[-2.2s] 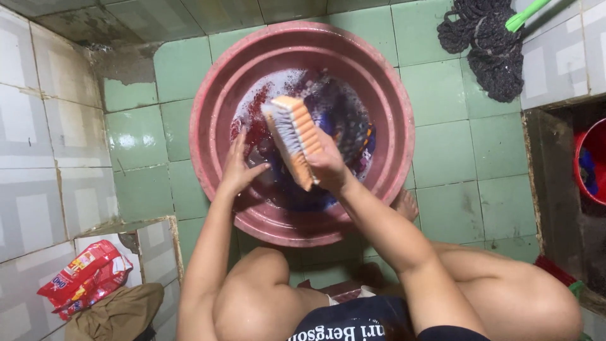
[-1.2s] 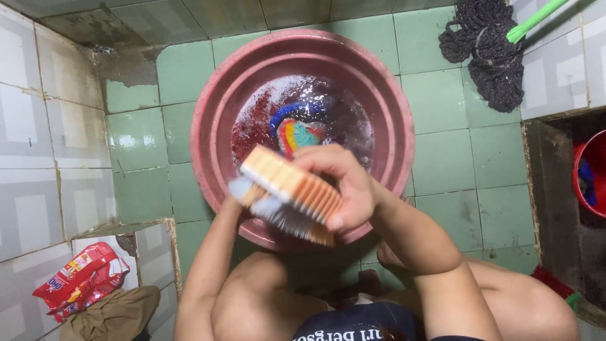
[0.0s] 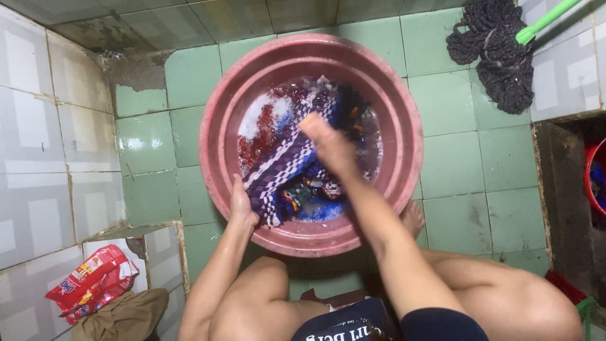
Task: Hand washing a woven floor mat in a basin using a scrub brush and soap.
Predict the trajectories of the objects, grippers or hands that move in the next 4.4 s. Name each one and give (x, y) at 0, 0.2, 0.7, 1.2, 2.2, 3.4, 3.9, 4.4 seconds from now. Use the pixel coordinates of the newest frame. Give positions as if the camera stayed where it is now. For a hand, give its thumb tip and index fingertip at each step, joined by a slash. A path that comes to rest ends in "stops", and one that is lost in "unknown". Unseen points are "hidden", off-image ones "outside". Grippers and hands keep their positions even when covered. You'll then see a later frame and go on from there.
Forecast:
orange scrub brush: (313, 127) (354, 118) (367, 128) (319, 92) (317, 65) (277, 111) (348, 113) (316, 131)
purple multicolored woven mat: (295, 166) (303, 158) (308, 153) (292, 160) (298, 126) (315, 133) (305, 138) (297, 149)
left hand: (237, 173)/(264, 170) (234, 174)/(262, 169) (238, 172)/(264, 169) (239, 172)/(262, 170) (251, 145)/(267, 148) (245, 159)/(267, 159) (245, 161)/(266, 158) (246, 164)/(260, 162)
right hand: (325, 145)/(318, 135) (348, 123)/(341, 111) (361, 141)/(356, 119) (297, 160)/(293, 148) (320, 79)/(316, 56) (278, 130)/(278, 109) (340, 121)/(339, 99) (313, 147)/(329, 122)

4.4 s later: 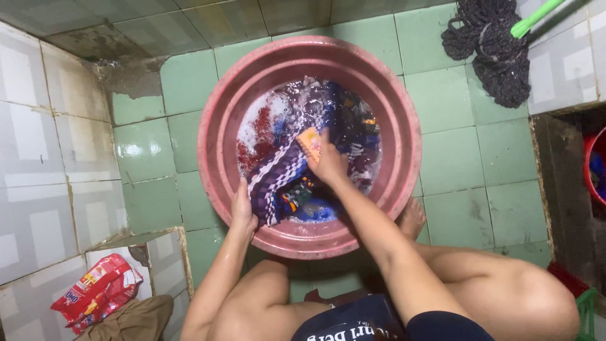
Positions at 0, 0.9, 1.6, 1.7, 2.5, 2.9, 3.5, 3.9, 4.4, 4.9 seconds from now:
orange scrub brush: (312, 144) (341, 189) (366, 120) (352, 103) (308, 133) (354, 132) (352, 131) (262, 173) (249, 186) (322, 124)
purple multicolored woven mat: (294, 163) (309, 169) (290, 169) (292, 167) (292, 177) (305, 161) (305, 164) (316, 159) (314, 159) (299, 172)
left hand: (243, 180)/(257, 177) (290, 197)/(253, 158) (225, 180)/(229, 174) (242, 177)/(248, 173) (239, 182)/(260, 177) stops
right hand: (309, 160)/(325, 134) (353, 211)/(336, 178) (374, 147)/(367, 121) (353, 130)/(355, 99) (308, 155)/(299, 139) (347, 143)/(345, 129) (345, 139)/(344, 130) (281, 185)/(268, 167) (271, 191)/(261, 176) (315, 135)/(316, 127)

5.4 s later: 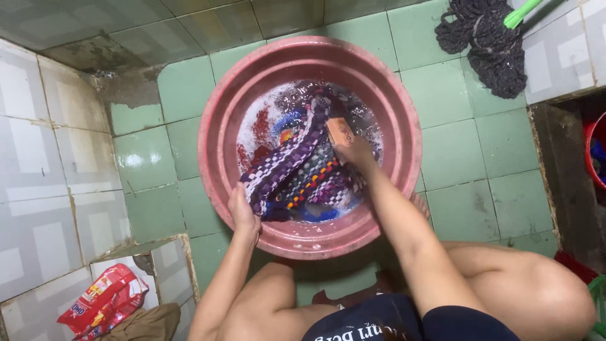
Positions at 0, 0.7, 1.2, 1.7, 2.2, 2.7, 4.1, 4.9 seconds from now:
orange scrub brush: (340, 134) (298, 177) (324, 252) (349, 92) (291, 147) (245, 180) hidden (379, 186)
purple multicolored woven mat: (303, 166) (308, 145) (296, 174) (292, 166) (290, 162) (308, 153) (346, 220) (363, 217)
left hand: (237, 184)/(250, 182) (265, 182)/(246, 161) (263, 174)/(262, 154) (226, 174)/(240, 168) (230, 180)/(253, 172) (236, 182)/(255, 175) (331, 243)/(333, 243) (329, 197)/(355, 207)
right hand: (333, 147)/(341, 139) (321, 203)/(307, 172) (383, 269)/(329, 214) (360, 112)/(365, 85) (300, 164)/(294, 151) (265, 184)/(252, 164) (364, 193)/(349, 188) (396, 206)/(384, 220)

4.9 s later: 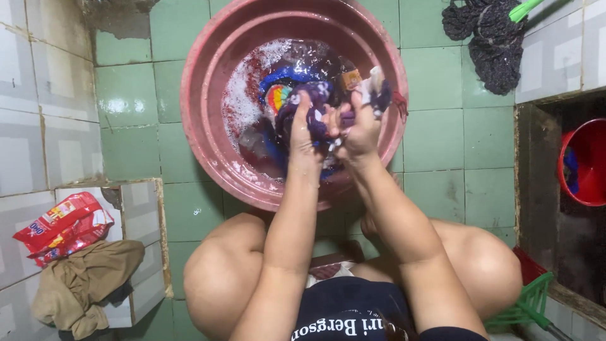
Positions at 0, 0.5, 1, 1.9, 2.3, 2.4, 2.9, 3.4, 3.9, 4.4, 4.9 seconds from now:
purple multicolored woven mat: (329, 112) (301, 134) (313, 109) (294, 109) (310, 106) (313, 104) (311, 110) (304, 133) (303, 121) (308, 120) (289, 122)
left hand: (301, 94)/(325, 110) (286, 106)/(303, 100) (336, 158)/(336, 140) (274, 106)/(262, 68) (305, 126)/(300, 92) (309, 123)/(292, 77) (300, 102)/(301, 94) (274, 110)/(281, 65) (228, 101)/(256, 109) (256, 93)/(277, 102) (341, 119)/(315, 84)
right hand: (361, 92)/(347, 107) (377, 136)/(336, 116) (344, 74)/(318, 78) (322, 156)/(305, 118) (338, 97)/(321, 59) (326, 107)/(321, 66) (307, 98)/(321, 89) (314, 114)/(313, 108) (306, 104)/(309, 103) (357, 67)/(333, 86) (401, 60)/(346, 42)

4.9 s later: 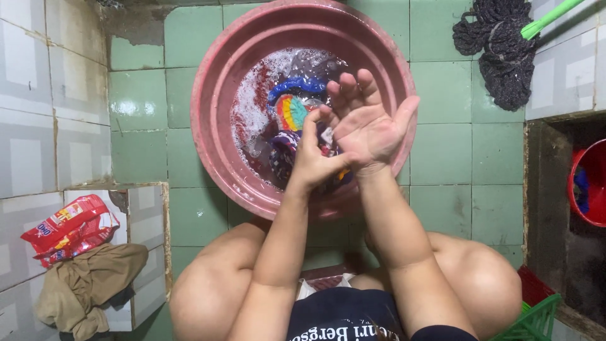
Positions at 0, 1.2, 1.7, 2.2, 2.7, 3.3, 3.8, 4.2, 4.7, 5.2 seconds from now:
purple multicolored woven mat: (301, 153) (306, 142) (335, 124) (332, 149) (324, 165) (333, 135) (359, 99) (336, 98) (301, 121) (303, 101)
left hand: (354, 153)/(329, 117) (269, 100)/(275, 83) (214, 93)/(255, 44) (207, 109)/(258, 52) (228, 108)/(286, 67) (227, 102)/(269, 60) (315, 157)/(300, 97) (260, 102)/(258, 95) (283, 127)/(277, 114) (284, 98)/(274, 76)
right hand: (418, 97)/(363, 80) (406, 71)/(323, 61) (329, 110)/(331, 87) (355, 100)/(349, 96) (310, 121)/(320, 104) (355, 91)/(348, 90) (467, 72)/(387, 31) (446, 66)/(414, 53) (312, 126)/(314, 96) (309, 113)/(310, 86)

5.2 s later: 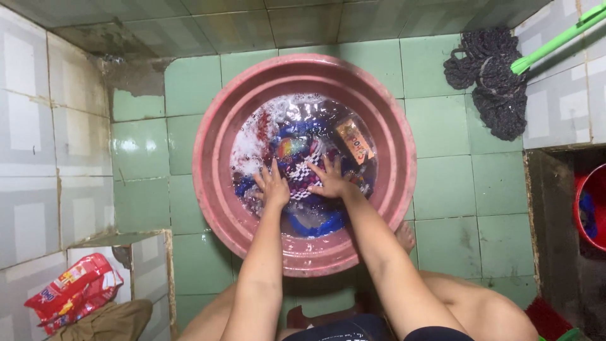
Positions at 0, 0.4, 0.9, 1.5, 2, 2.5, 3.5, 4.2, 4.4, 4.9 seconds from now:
orange scrub brush: (354, 140) (354, 140) (356, 143) (334, 149) (309, 193) (348, 160) (313, 118) (244, 186) (339, 142) (310, 151)
purple multicolored woven mat: (303, 180) (302, 187) (307, 185) (308, 175) (290, 179) (299, 174) (294, 175) (302, 175) (295, 181) (290, 185)
left hand: (283, 180)/(273, 159) (269, 188)/(271, 181) (279, 177)/(284, 170) (299, 194)/(295, 177) (288, 202)/(288, 192) (283, 185)/(271, 169) (249, 176)/(264, 176) (228, 186)/(243, 183) stops
right hand: (309, 191)/(308, 164) (318, 181)/(319, 165) (350, 160)/(361, 132) (333, 161)/(338, 135) (320, 196)/(301, 161) (354, 167)/(340, 118) (305, 135)/(305, 119) (263, 193)/(246, 178) (331, 155)/(329, 141) (315, 170)/(309, 156)

